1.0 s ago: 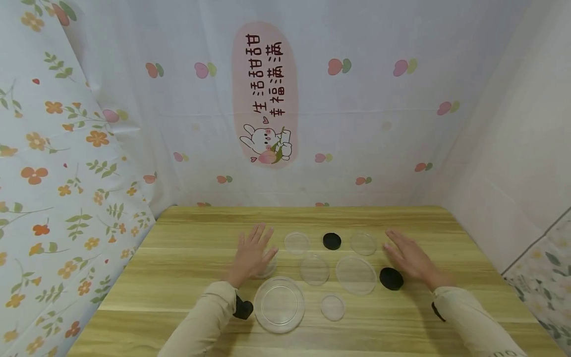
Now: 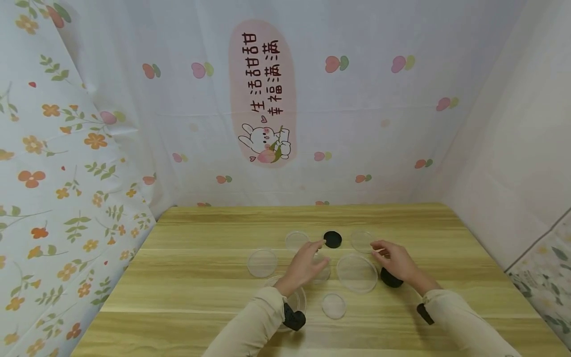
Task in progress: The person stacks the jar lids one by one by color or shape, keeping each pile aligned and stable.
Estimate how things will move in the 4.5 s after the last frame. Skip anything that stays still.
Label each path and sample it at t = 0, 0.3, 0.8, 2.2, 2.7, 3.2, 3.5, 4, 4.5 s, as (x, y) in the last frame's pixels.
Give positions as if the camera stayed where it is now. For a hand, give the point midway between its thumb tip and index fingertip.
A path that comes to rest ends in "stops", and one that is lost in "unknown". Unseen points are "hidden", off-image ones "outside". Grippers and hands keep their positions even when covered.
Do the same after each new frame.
large clear lid: (357, 273) (357, 273) (357, 273) (358, 273) (359, 272) (360, 272) (360, 271) (360, 269) (353, 261)
left hand: (331, 250) (342, 257) (349, 261) (348, 264) (347, 264) (343, 268) (342, 268) (346, 262) (338, 255)
right hand: (376, 250) (374, 251) (372, 254) (372, 262) (374, 261) (375, 260) (375, 260) (377, 257) (371, 249)

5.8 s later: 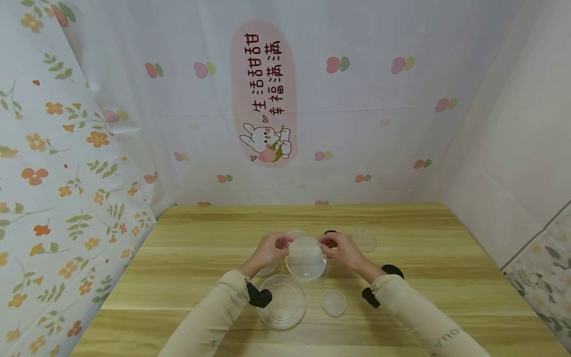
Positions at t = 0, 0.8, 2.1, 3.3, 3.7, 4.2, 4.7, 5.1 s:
large clear lid: (305, 259) (285, 281) (282, 296) stops
left hand: (293, 247) (274, 263) (270, 282) (264, 271) (255, 259) (253, 251) stops
right hand: (323, 246) (303, 265) (298, 280) (295, 270) (289, 255) (277, 246) (276, 249) (278, 252)

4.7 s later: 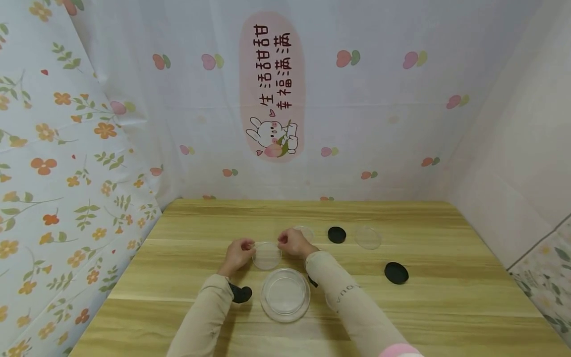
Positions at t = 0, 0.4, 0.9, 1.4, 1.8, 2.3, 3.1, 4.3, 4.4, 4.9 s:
medium clear lid: (267, 256) (267, 256) (268, 257) (270, 255) (277, 258) (282, 269) (285, 276) (284, 287) stops
left hand: (257, 246) (257, 249) (258, 251) (261, 247) (268, 250) (274, 261) (277, 267) (278, 274) stops
right hand: (280, 244) (281, 248) (280, 249) (284, 244) (291, 247) (296, 257) (297, 265) (296, 274) stops

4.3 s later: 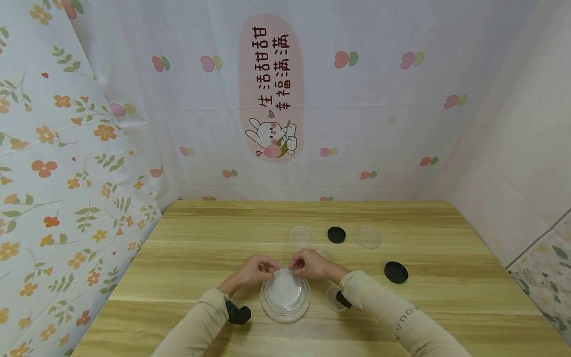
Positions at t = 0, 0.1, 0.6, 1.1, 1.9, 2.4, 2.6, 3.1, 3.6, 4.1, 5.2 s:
medium clear lid: (321, 259) (321, 259) (321, 259) (321, 259) (321, 259) (321, 259) (321, 259) (316, 261) (316, 260) (309, 260) (288, 271)
left hand: (278, 274) (277, 274) (279, 274) (281, 266) (294, 248) (307, 251) (310, 253) (308, 257) (307, 255) (301, 252) (283, 265)
right hand: (296, 274) (296, 274) (295, 274) (304, 264) (331, 248) (336, 252) (334, 253) (330, 256) (328, 252) (323, 250) (304, 265)

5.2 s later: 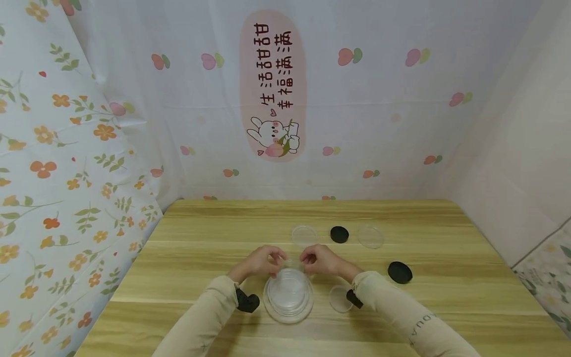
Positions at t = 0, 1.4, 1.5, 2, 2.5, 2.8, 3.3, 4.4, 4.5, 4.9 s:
large clear lid: (288, 294) (289, 292) (290, 291) (294, 286) (298, 283) stops
medium clear lid: (288, 288) (288, 286) (289, 286) (293, 281) (296, 278) stops
medium clear lid: (292, 273) (288, 285) (289, 284) (293, 280) (296, 277) stops
extra-large clear ridged lid: (288, 297) (289, 295) (290, 294) (295, 289) (298, 285) stops
left hand: (286, 266) (280, 276) (281, 275) (285, 271) (287, 266) (287, 266) (289, 265) (312, 251) (316, 248) (331, 246)
right hand: (307, 266) (299, 274) (299, 274) (303, 268) (306, 262) (306, 263) (307, 262) (342, 258) (345, 256) (362, 247)

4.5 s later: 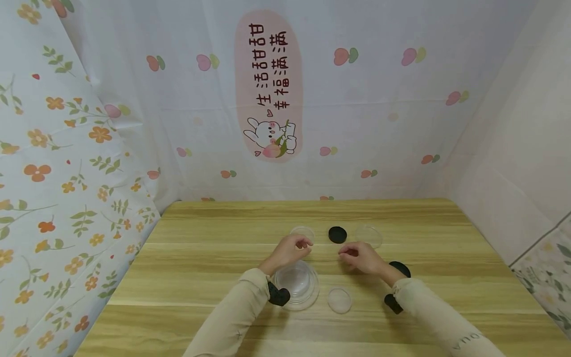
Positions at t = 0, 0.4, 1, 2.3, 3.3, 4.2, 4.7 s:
small clear lid: (368, 236) (368, 236) (368, 236) (369, 235) (363, 245) (347, 255) (344, 255)
left hand: (313, 249) (329, 246) (352, 248) (366, 247) (358, 248) (341, 248) (337, 250)
right hand: (343, 256) (360, 247) (377, 235) (381, 232) (378, 244) (358, 252) (359, 250)

